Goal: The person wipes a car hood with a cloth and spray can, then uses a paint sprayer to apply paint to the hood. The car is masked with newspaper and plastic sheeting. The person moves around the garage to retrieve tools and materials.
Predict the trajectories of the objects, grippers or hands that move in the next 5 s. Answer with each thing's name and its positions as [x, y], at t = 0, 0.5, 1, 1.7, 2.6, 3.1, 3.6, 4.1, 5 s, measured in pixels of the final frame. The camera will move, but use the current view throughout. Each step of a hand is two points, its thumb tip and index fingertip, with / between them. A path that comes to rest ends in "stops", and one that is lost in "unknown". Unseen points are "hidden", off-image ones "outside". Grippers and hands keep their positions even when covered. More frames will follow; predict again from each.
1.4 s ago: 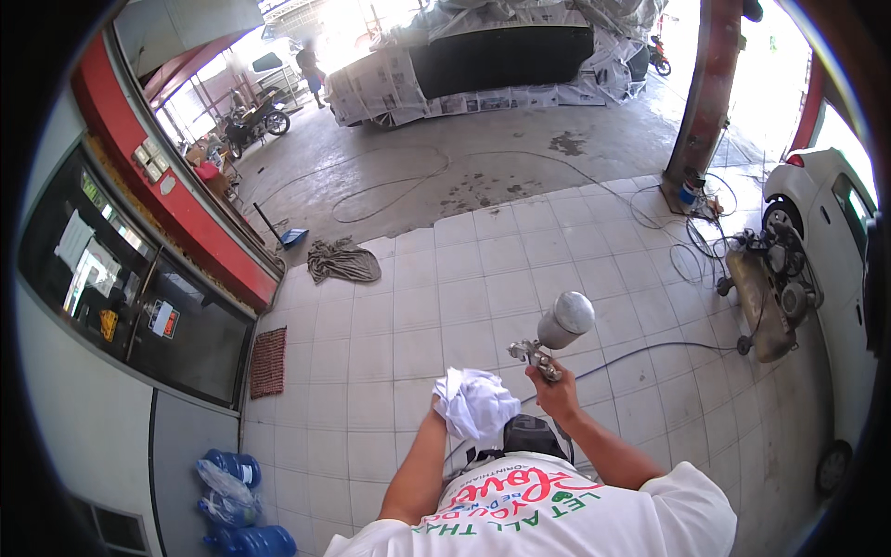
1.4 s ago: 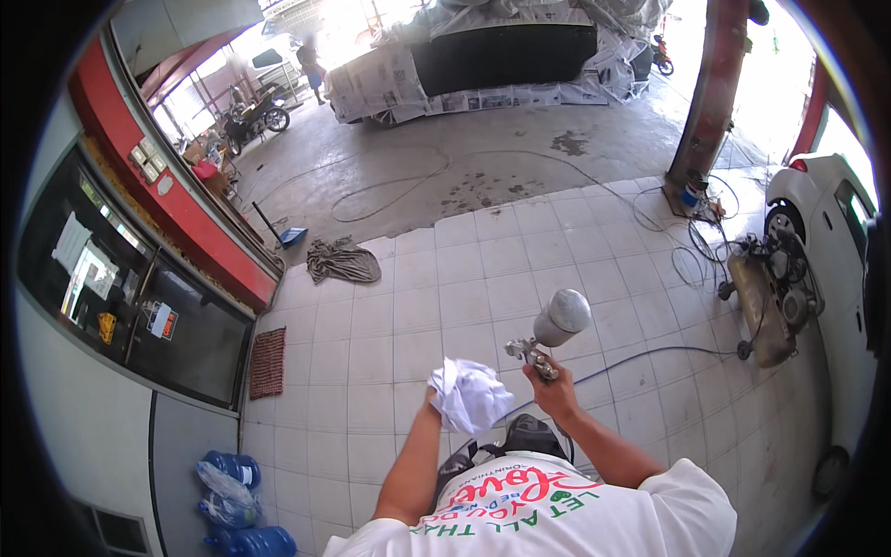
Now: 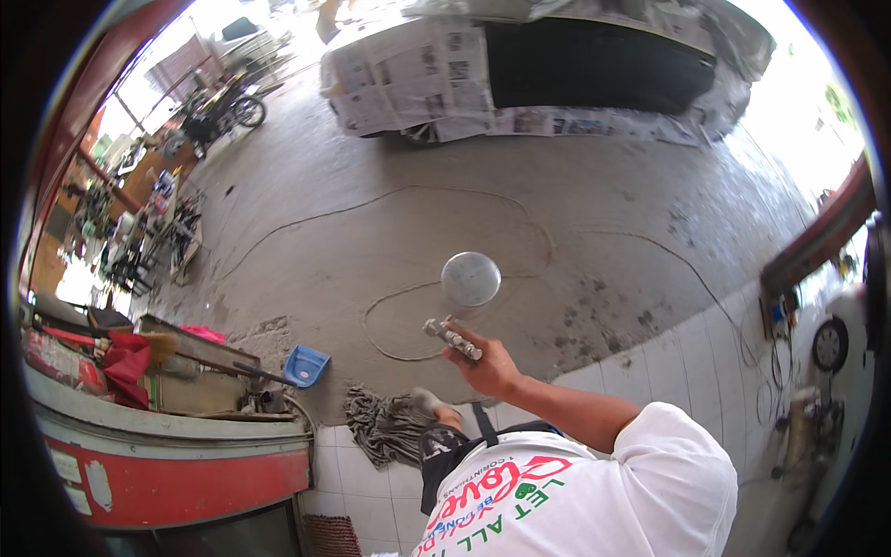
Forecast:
metal paint spray gun with cup: [461, 312] [316, 166] [253, 107] [227, 91] [251, 72] [278, 53] [301, 38] [318, 27] [362, 15]
white cloth: hidden [299, 280] [284, 172] [243, 137] [251, 116] [261, 91] hidden hidden [351, 33]
long air hose with blue end: [411, 187] [411, 187] [411, 187] [411, 187] [255, 113] [269, 88] [293, 70] [309, 49] [356, 33]
left hand: [384, 518]/[394, 522] [290, 267]/[295, 267] [291, 157]/[301, 160] [246, 125]/[244, 124] [253, 112]/[255, 114] [267, 86]/[267, 89] [291, 67]/[292, 69] [309, 45]/[309, 45] [359, 30]/[360, 31]
right hand: [446, 350]/[449, 323] [299, 187]/[307, 179] [245, 120]/[249, 115] [221, 99]/[225, 93] [245, 77]/[249, 74] [273, 55]/[277, 54] [296, 39]/[302, 38] [313, 28]/[318, 27] [360, 13]/[364, 15]

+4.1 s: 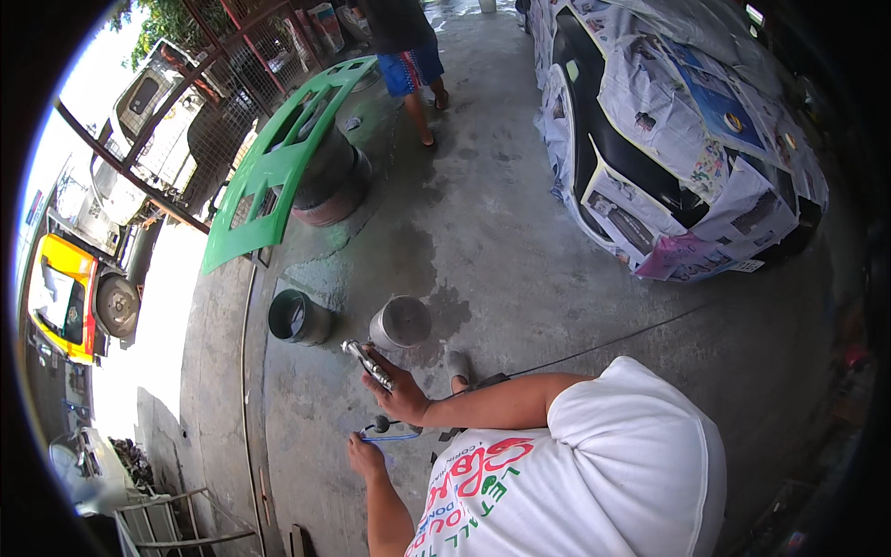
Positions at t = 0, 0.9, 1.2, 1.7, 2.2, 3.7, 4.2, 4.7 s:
metal paint spray gun with cup: [381, 347] [357, 161] [396, 128] [454, 87] [491, 77] [524, 60] stops
white cloth: hidden [316, 274] [343, 217] [384, 142] [436, 95] [493, 68] [495, 75] [480, 71]
long air hose with blue end: [394, 437] [332, 259] [355, 214] [472, 156] [474, 112] [497, 72] stops
left hand: [362, 437]/[361, 437] [324, 245]/[325, 248] [353, 203]/[354, 204] [403, 130]/[403, 137] [454, 94]/[460, 100] [504, 70]/[505, 76] [507, 78]/[508, 82] [490, 78]/[491, 79]
right hand: [366, 379]/[367, 349] [333, 166]/[351, 161] [373, 128]/[390, 129] [435, 84]/[448, 88] [478, 74]/[476, 79] [524, 54]/[524, 62] stops

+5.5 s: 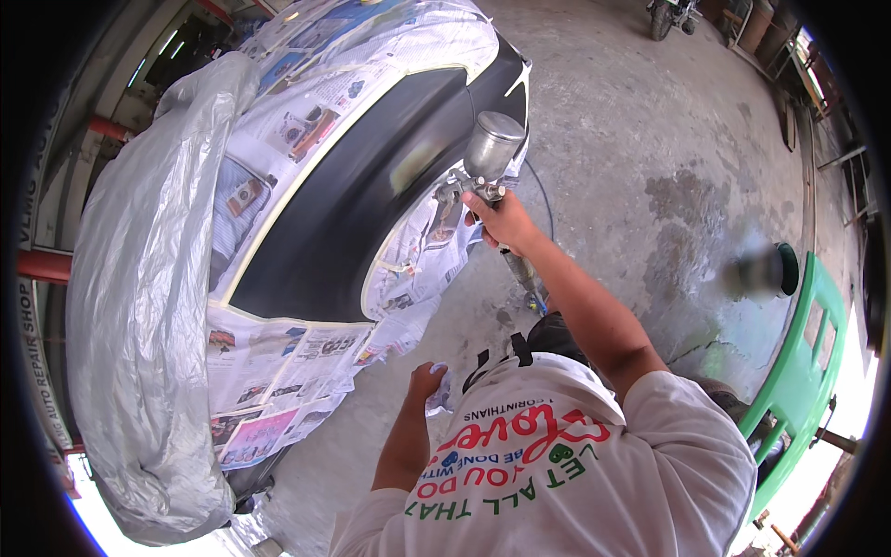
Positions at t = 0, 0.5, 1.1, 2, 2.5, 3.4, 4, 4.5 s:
metal paint spray gun with cup: [483, 174] [530, 168] [586, 159] [531, 160] [520, 174] [599, 119] [591, 117] [598, 116]
white cloth: [440, 391] [454, 370] [521, 347] [498, 291] [493, 259] [585, 308] [552, 240] [552, 235]
long air hose with blue end: [548, 216] [539, 286] [590, 240] [591, 165] [586, 171] [596, 166] [578, 152] [582, 175]
left hand: [446, 366]/[437, 370] [446, 337]/[446, 344] [512, 312]/[509, 320] [488, 263]/[481, 267] [479, 233]/[470, 229] [572, 281]/[569, 285] [548, 226]/[545, 228] [553, 220]/[547, 222]
right hand: [464, 193]/[466, 208] [503, 184]/[505, 189] [576, 177]/[571, 175] [523, 179]/[517, 175] [513, 193]/[509, 188] [594, 131]/[588, 129] [586, 126]/[579, 124] [587, 125]/[585, 120]

